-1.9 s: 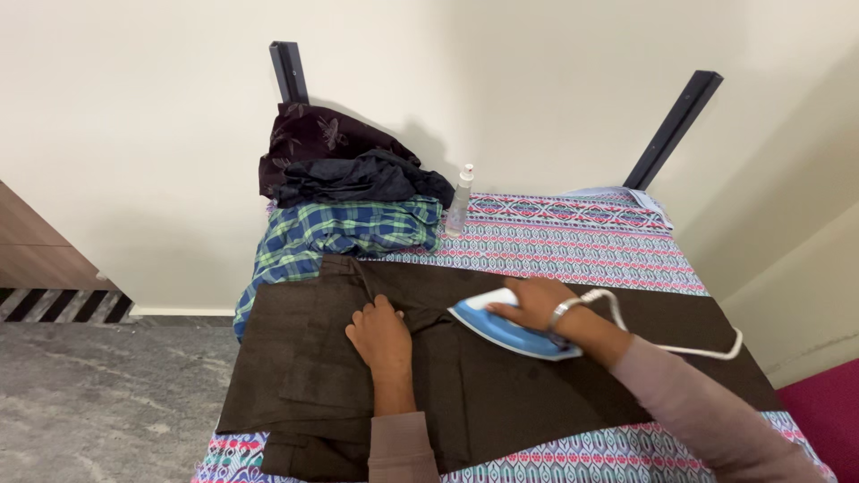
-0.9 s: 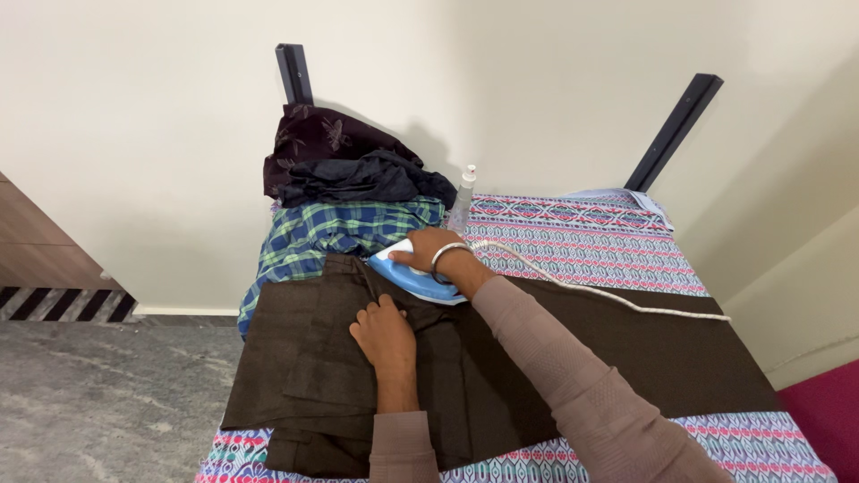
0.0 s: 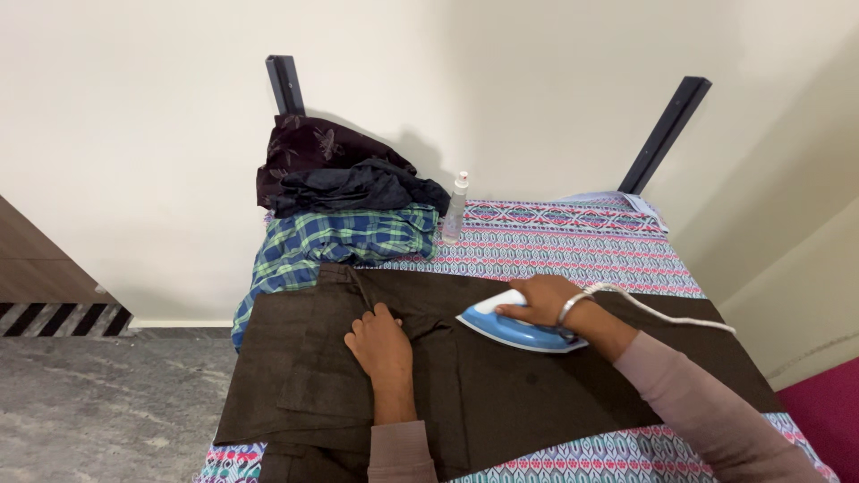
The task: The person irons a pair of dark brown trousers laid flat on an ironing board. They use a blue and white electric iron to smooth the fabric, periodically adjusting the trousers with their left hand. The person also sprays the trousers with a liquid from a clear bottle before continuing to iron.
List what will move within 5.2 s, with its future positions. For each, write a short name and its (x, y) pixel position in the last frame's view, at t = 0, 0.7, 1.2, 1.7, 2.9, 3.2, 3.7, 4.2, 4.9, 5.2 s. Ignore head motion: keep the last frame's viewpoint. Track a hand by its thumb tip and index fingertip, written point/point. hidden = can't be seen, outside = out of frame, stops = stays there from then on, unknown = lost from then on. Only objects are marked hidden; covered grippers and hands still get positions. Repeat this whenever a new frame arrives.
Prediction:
blue and white electric iron: (521, 325) (408, 281) (476, 282) (529, 314) (527, 332) (542, 342) (545, 338) (519, 367) (526, 369) (517, 377)
left hand: (395, 318)/(384, 317) (395, 318)/(385, 315) (393, 318)/(386, 320) (394, 319)/(389, 320) (417, 313)/(403, 314) (456, 315)/(441, 281) (460, 329)/(456, 286) (467, 390)/(455, 356) (439, 419)/(434, 424) (397, 370)/(393, 365)
right hand: (498, 310)/(515, 294) (379, 265)/(403, 254) (452, 264)/(471, 253) (508, 299)/(525, 290) (508, 319)/(529, 306) (525, 336)/(544, 318) (528, 333)/(551, 319) (505, 367)/(526, 346) (513, 369)/(538, 348) (509, 378)/(525, 354)

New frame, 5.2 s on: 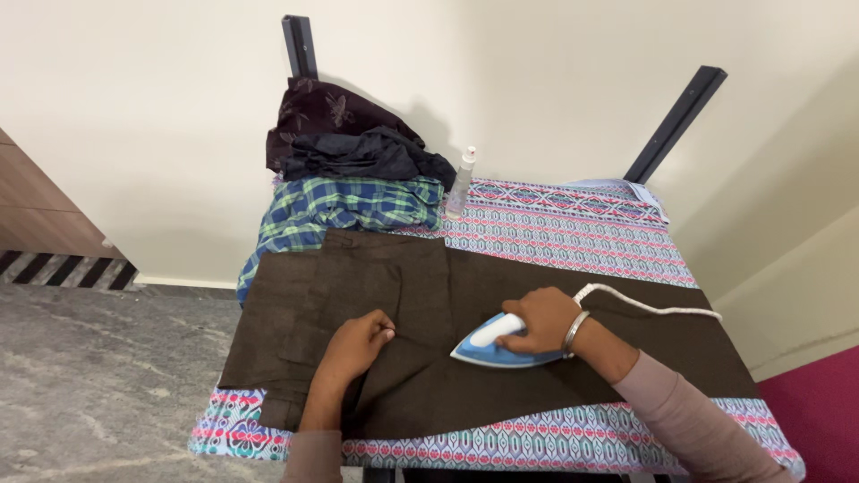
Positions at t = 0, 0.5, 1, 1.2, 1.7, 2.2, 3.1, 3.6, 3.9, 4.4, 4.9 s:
blue and white electric iron: (507, 343) (444, 404) (391, 427) (411, 419) (390, 426) (482, 377) (506, 362) (404, 405) (450, 395) (449, 409) (459, 406)
right hand: (499, 343)/(517, 323) (430, 405)/(456, 379) (371, 436)/(408, 405) (395, 425)/(434, 395) (377, 436)/(412, 404) (467, 382)/(492, 356) (492, 368)/(516, 343) (415, 404)/(421, 391) (452, 407)/(479, 383) (440, 423)/(470, 390) (447, 416)/(475, 385)

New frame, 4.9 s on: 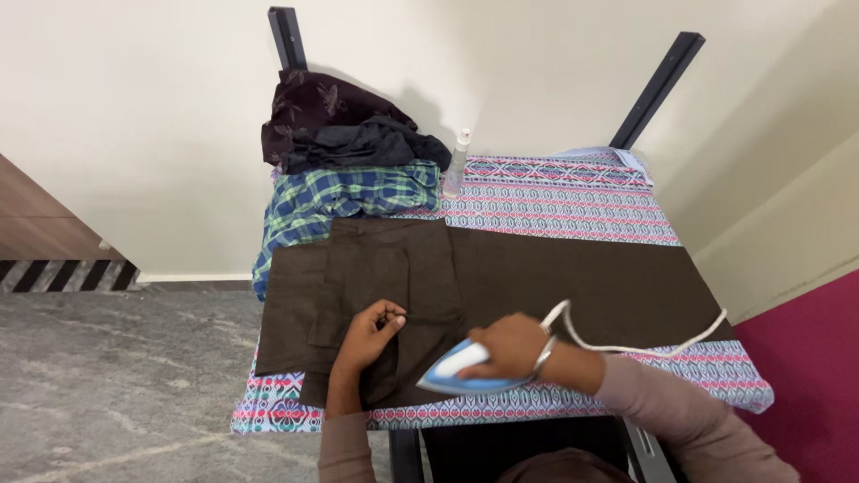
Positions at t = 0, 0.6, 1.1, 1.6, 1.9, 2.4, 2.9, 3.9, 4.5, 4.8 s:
blue and white electric iron: (471, 370) (541, 323) (523, 357) (633, 322) (604, 331) (521, 313) (502, 291) (482, 260) (514, 314) (485, 269)
left hand: (402, 320)/(401, 316) (401, 322)/(399, 320) (402, 322)/(400, 321) (401, 323)/(398, 324) (418, 340)/(414, 340) (445, 273)/(438, 261) (446, 268)/(435, 249) stops
right hand: (461, 380)/(484, 350) (531, 332)/(550, 308) (520, 369)/(530, 340) (625, 321)/(640, 305) (602, 325)/(608, 305) (506, 289)/(498, 269) (481, 265)/(473, 244) (468, 225)/(462, 213) (500, 287)/(489, 267) (464, 237)/(459, 225)

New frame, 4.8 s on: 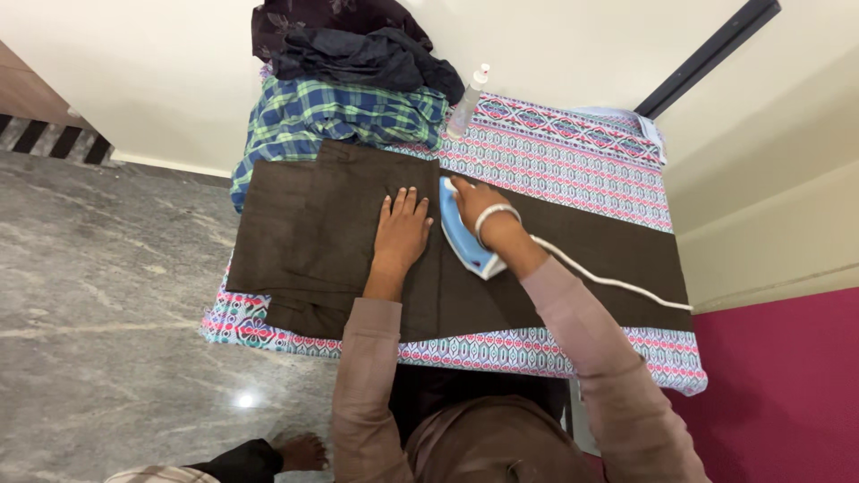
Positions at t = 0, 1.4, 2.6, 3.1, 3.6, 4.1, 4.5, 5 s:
blue and white electric iron: (468, 229) (461, 209) (465, 212) (500, 269) (473, 249) (482, 245) (505, 276) (471, 217)
right hand: (455, 194)/(453, 180) (447, 173)/(446, 162) (451, 174)/(453, 163) (492, 242)/(486, 222) (464, 216)/(464, 197) (476, 217)/(472, 197) (500, 251)/(494, 229) (464, 184)/(464, 170)

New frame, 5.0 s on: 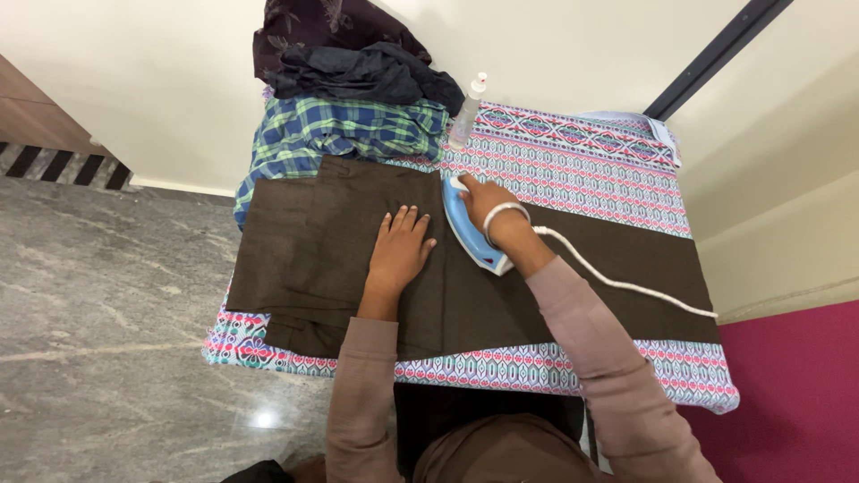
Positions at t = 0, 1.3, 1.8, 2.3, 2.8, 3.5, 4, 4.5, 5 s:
blue and white electric iron: (472, 227) (460, 218) (515, 303) (486, 264) (465, 223) (481, 263) (460, 220) (481, 244) (483, 267)
right hand: (463, 194)/(463, 180) (446, 181)/(446, 168) (506, 283)/(497, 257) (474, 235)/(474, 216) (449, 186)/(450, 171) (473, 232)/(468, 214) (448, 179)/(448, 168) (472, 211)/(470, 196) (472, 237)/(468, 216)

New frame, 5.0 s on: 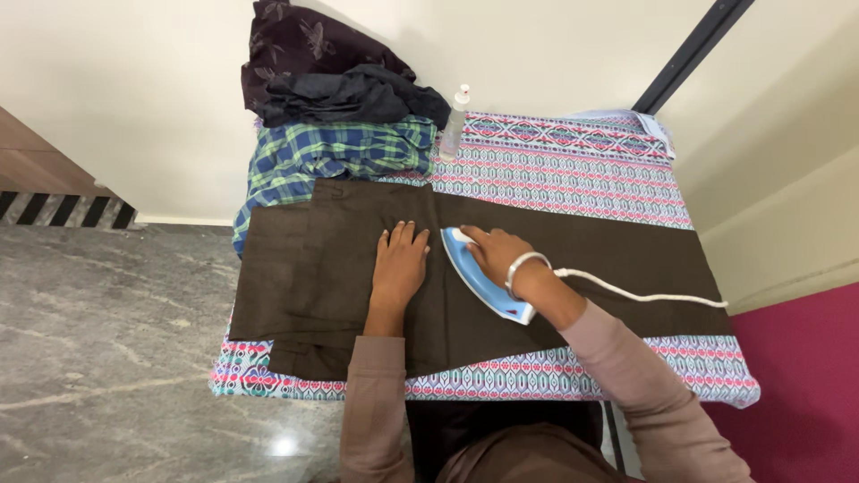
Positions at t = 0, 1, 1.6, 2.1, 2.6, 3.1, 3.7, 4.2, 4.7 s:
blue and white electric iron: (485, 275) (488, 280) (453, 224) (487, 271) (485, 271) (461, 233) (491, 280) (455, 232) (500, 295)
right hand: (471, 246)/(465, 226) (474, 252)/(468, 232) (436, 184)/(439, 175) (473, 241)/(467, 223) (471, 241)/(466, 223) (445, 195)/(445, 185) (478, 252)/(473, 233) (441, 193)/(443, 185) (490, 266)/(482, 246)

